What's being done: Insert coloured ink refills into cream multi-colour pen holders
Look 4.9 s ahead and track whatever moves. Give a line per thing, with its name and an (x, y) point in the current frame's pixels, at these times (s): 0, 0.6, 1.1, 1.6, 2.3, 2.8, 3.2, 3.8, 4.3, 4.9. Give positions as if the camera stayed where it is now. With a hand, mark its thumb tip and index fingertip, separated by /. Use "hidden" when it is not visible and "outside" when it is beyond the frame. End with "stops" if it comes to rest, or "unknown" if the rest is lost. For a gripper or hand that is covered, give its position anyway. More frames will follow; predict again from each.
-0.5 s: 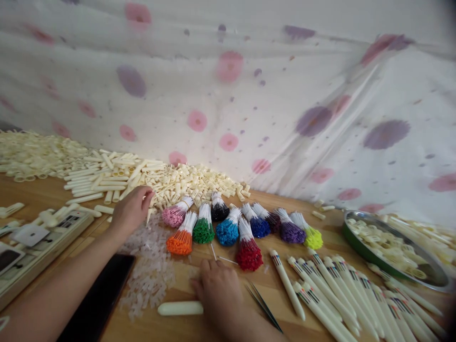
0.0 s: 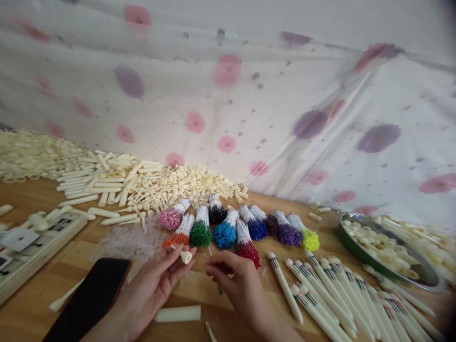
cream pen plunger: (185, 256) (190, 265) (194, 268) (199, 274) stops
left hand: (179, 252)/(182, 248) (188, 264)/(185, 258) (193, 265)/(185, 268) (201, 266)/(197, 273) (195, 272)/(196, 290) (197, 271)/(196, 290) (200, 275)/(195, 294) (201, 272)/(193, 294) (205, 272)/(191, 297) (184, 258)/(186, 270)
right hand: (208, 268)/(205, 270) (202, 276)/(202, 274) (206, 274)/(204, 279) (207, 265)/(208, 282) (206, 265)/(205, 280) (203, 269)/(204, 287) (204, 264)/(202, 289) (207, 263)/(206, 285) (202, 277)/(204, 286) (208, 265)/(211, 284)

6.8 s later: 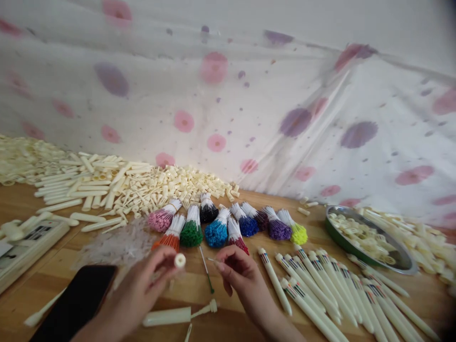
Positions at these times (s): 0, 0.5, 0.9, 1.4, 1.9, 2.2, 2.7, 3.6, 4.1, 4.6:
cream pen plunger: (180, 260) (200, 291) (200, 291) (201, 294) (203, 296) (202, 294) (199, 290) (203, 288) (215, 274) (211, 286)
cream pen barrel: (167, 316) (167, 316) (167, 316) (167, 316) (167, 316) (167, 316) (167, 316) (171, 316) (173, 315) (172, 274)
left hand: (176, 264)/(178, 262) (199, 292)/(202, 295) (202, 292)/(202, 304) (206, 294)/(201, 308) (208, 296)/(200, 313) (208, 292)/(199, 307) (204, 293)/(197, 306) (194, 295)/(200, 303) (183, 316)/(187, 301) (172, 276)/(176, 275)
right hand: (217, 263)/(217, 265) (213, 277)/(215, 280) (210, 278)/(214, 286) (206, 282)/(211, 296) (207, 282)/(214, 302) (206, 282)/(211, 298) (206, 281)/(207, 296) (206, 274)/(210, 302) (221, 257)/(226, 285) (224, 266)/(226, 282)

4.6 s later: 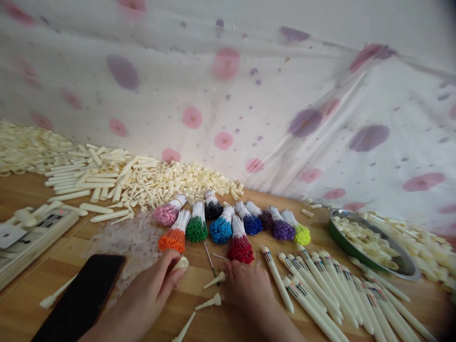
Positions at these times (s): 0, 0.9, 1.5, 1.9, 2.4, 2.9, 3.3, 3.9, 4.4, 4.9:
cream pen barrel: (178, 267) (172, 261) (191, 285) (191, 291) (191, 296) (195, 297) (201, 310) (202, 311) (202, 313) (198, 296)
cream slotted refill holder: hidden hidden (219, 269) (215, 276) (210, 288) (210, 288) (214, 294) (215, 296) (216, 296) (214, 286)
left hand: (179, 269)/(183, 268) (179, 258)/(183, 254) (198, 288)/(210, 274) (201, 293)/(213, 280) (203, 297)/(214, 287) (207, 298)/(203, 318) (213, 295)/(210, 324) (207, 297)/(208, 320) (209, 296)/(209, 324) (205, 298)/(212, 293)
right hand: (228, 262)/(229, 277) (189, 194)/(192, 190) (222, 273)/(221, 262) (216, 280)/(214, 270) (212, 271)/(231, 292) (212, 275)/(220, 289) (214, 273)/(220, 290) (225, 285)/(217, 294) (220, 285)/(219, 289) (215, 266)/(230, 286)

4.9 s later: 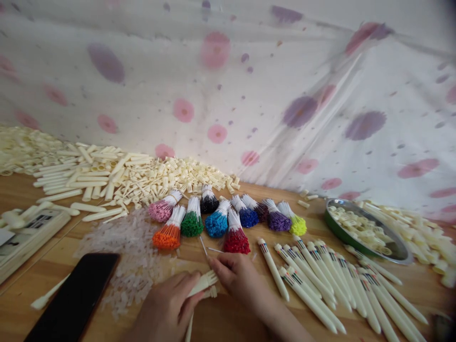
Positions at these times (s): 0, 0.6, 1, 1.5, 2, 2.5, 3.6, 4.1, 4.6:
cream pen barrel: (192, 290) (185, 264) (186, 259) (192, 272) (191, 273) (191, 277) (197, 285) (204, 306) (193, 287)
cream slotted refill holder: (209, 279) (208, 258) (209, 254) (211, 269) (210, 267) (208, 272) (209, 275) (205, 277) (201, 280)
left hand: (199, 291)/(207, 286) (189, 268)/(188, 264) (187, 267)/(189, 265) (192, 275)/(191, 281) (189, 276)/(191, 283) (193, 280)/(189, 291) (199, 284)/(196, 302) unknown
right hand: (209, 260)/(224, 279) (215, 248)/(217, 264) (215, 248)/(213, 258) (216, 245)/(222, 272) (215, 247)/(217, 270) (213, 251)/(215, 274) (211, 255)/(211, 270) (207, 283)/(214, 295) (197, 255)/(210, 277)

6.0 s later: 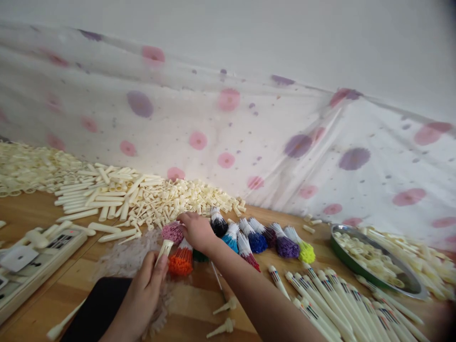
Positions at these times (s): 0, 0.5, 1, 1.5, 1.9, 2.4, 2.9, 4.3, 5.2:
cream pen barrel: hidden (159, 256) (161, 257) (175, 268) (164, 289) (174, 273) (192, 293) stops
cream slotted refill holder: hidden (164, 245) (166, 246) (180, 256) (174, 252) (182, 254) (207, 286) (209, 291) (209, 291)
pink ink refill: hidden hidden hidden hidden hidden (218, 243) (239, 276) (224, 285) (220, 290)
bundle of pink refills: (174, 231) (172, 233) (174, 231) (166, 243) (172, 242) stops
right hand: (178, 226)/(178, 221) (175, 234)/(175, 227) (178, 230)/(179, 222) (180, 249)/(172, 247) (185, 253)/(179, 257) (231, 240)/(232, 240) (257, 273)/(262, 279) (225, 288)/(227, 294) (222, 296)/(219, 296)

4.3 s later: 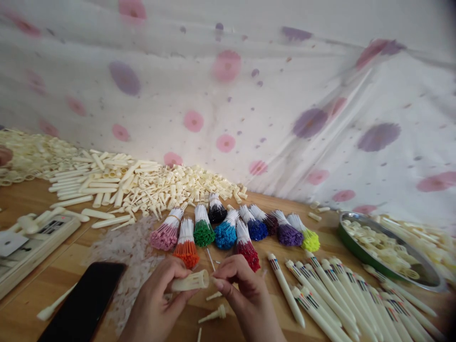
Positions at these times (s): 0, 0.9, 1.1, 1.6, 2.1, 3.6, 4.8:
cream pen barrel: (181, 284) (179, 284) (180, 285) (181, 285) (182, 285) (168, 287) (182, 289)
cream slotted refill holder: (199, 279) (198, 280) (199, 280) (199, 281) (200, 279) (183, 293) (200, 292)
pink ink refill: (212, 276) (208, 281) (207, 283) (207, 281) (203, 279) hidden hidden
dark metal tweezers: (263, 315) (263, 315) (263, 315) (263, 315) (263, 315) (220, 316) (220, 298)
left hand: (192, 284)/(190, 284) (188, 282)/(190, 283) (188, 283)/(189, 282) (187, 283)/(190, 283) (192, 285)/(188, 286) (174, 284)/(172, 288) (182, 288)/(193, 279)
right hand: (214, 280)/(215, 285) (210, 287)/(208, 286) (210, 291)/(207, 285) (211, 287)/(208, 282) (241, 265)/(239, 272) (213, 321)/(211, 323) (223, 300)/(228, 321)

